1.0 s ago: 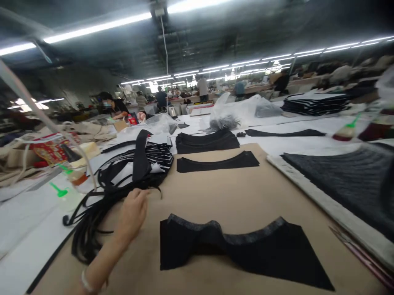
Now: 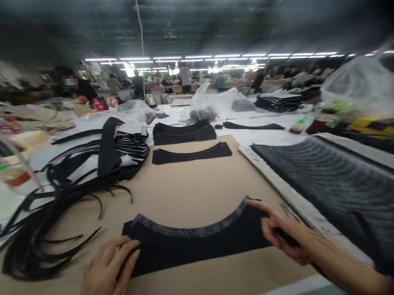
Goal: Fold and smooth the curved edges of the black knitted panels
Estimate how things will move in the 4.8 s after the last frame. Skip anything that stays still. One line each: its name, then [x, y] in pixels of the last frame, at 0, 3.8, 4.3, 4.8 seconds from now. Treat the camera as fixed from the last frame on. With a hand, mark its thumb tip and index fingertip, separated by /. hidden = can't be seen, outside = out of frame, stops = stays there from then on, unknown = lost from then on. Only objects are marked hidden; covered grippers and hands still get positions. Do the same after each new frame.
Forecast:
black curved knitted panel: [197, 248] [199, 240] stops
left hand: [141, 256]/[145, 242] [143, 220]/[141, 224] [142, 222]/[141, 225] [140, 220]/[142, 219]

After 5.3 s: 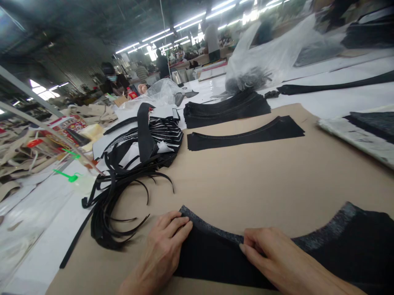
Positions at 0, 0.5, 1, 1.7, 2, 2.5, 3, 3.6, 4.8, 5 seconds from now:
thin black strip: [262, 250] [266, 251] [266, 251] [266, 253] [273, 258] [274, 255] [274, 249] [280, 253] [289, 249] [289, 249]
left hand: [182, 232]/[196, 225] [180, 242]/[204, 230] [185, 241]/[204, 229] [182, 242]/[204, 230] [210, 252]/[227, 239] [233, 266]/[245, 247] [234, 267]/[249, 248] [244, 259]/[256, 251] [284, 262]/[302, 255] [290, 263]/[306, 255]
right hand: [243, 243]/[252, 262] [246, 241]/[253, 262] [247, 241]/[253, 257] [249, 243]/[248, 241] [249, 240]/[247, 238] [292, 252]/[308, 269] [298, 244]/[306, 260] [290, 242]/[301, 246] [344, 242]/[357, 251] [341, 240]/[352, 250]

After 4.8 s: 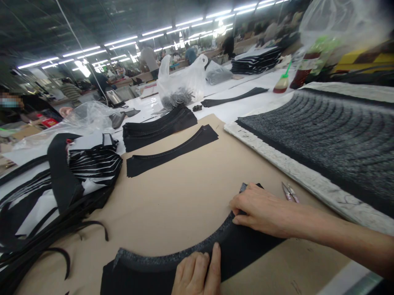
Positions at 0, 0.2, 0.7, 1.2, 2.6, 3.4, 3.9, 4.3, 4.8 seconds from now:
thin black strip: [194, 253] [195, 252] [196, 258] [202, 252] [203, 249] [178, 277] [178, 277] [169, 284] [162, 283]
left hand: [205, 261]/[216, 246] [209, 259]/[219, 244] [228, 249]/[237, 228] [237, 239]/[236, 222] [244, 240]/[239, 222] [240, 239]/[239, 217] [119, 258]/[134, 241] outside/[120, 270] outside/[120, 264]
right hand: [237, 219]/[243, 222] [237, 218]/[242, 222] [239, 220]/[239, 209] [250, 197]/[246, 195] [250, 194]/[248, 189] [260, 209]/[245, 203] [169, 248]/[163, 237] [131, 262]/[130, 258] [132, 258]/[126, 260]

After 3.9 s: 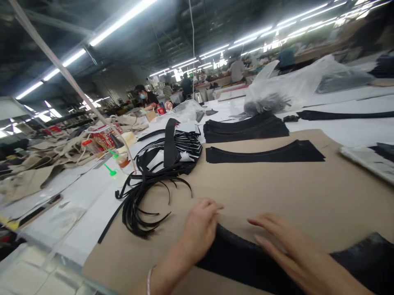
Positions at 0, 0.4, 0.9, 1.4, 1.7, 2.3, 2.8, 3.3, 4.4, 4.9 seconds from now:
black curved knitted panel: [289, 275] [276, 273] [272, 271] [272, 269] [273, 270] [273, 270] [273, 271] [274, 269] [268, 270] [268, 269]
thin black strip: [294, 262] [267, 260] [258, 254] [254, 252] [256, 254] [255, 253] [261, 254] [261, 253] [250, 251] [250, 251]
left hand: [216, 214]/[228, 209] [194, 230]/[206, 223] [193, 231]/[205, 219] [195, 232]/[204, 218] [196, 233]/[205, 219] [193, 215]/[203, 208] [198, 211]/[202, 215] [198, 212]/[203, 213] [188, 219]/[200, 218] [184, 221]/[196, 219]
right hand: [259, 234]/[249, 223] [211, 223]/[209, 220] [211, 221]/[207, 220] [211, 222]/[203, 217] [211, 221]/[206, 221] [211, 221]/[206, 220] [209, 221]/[208, 220] [211, 221]/[207, 221] [211, 228]/[201, 216] [211, 229]/[198, 212]

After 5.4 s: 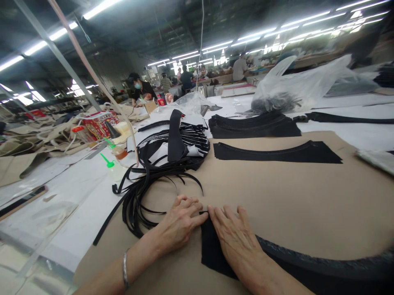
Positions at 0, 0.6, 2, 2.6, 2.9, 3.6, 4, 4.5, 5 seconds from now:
black curved knitted panel: [289, 275] [295, 273] [292, 271] [292, 271] [292, 271] [294, 270] [297, 272] [301, 273] [302, 272]
left hand: [197, 222]/[211, 215] [196, 209]/[207, 212] [216, 223]/[228, 230] [221, 227]/[228, 231] [217, 235]/[229, 229] [205, 221]/[219, 218] [203, 221]/[219, 218] [234, 240]/[244, 227] [239, 239]/[256, 244]

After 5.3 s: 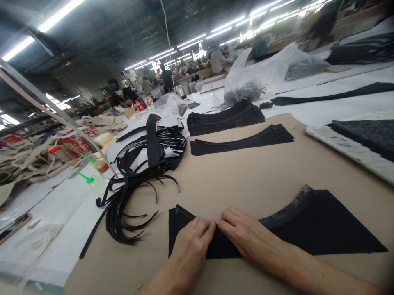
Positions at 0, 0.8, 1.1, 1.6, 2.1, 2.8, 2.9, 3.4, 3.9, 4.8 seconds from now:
black curved knitted panel: [249, 239] [253, 244] [252, 244] [253, 244] [253, 247] [259, 247] [261, 248] [259, 254] [273, 258] [280, 261]
left hand: [206, 234]/[218, 227] [222, 232]/[232, 231] [223, 231]/[237, 233] [216, 253]/[231, 230] [231, 238]/[242, 224] [243, 239]/[260, 234] [243, 245]/[258, 231] [238, 258]/[254, 239] [251, 243]/[266, 235] [269, 260]/[283, 244]
right hand: [227, 228]/[222, 234] [244, 234]/[241, 230] [247, 234]/[245, 234] [250, 234]/[249, 239] [254, 240]/[247, 232] [270, 233]/[265, 235] [273, 232]/[267, 237] [282, 244]/[276, 247] [289, 246]/[280, 240] [308, 252]/[300, 248]

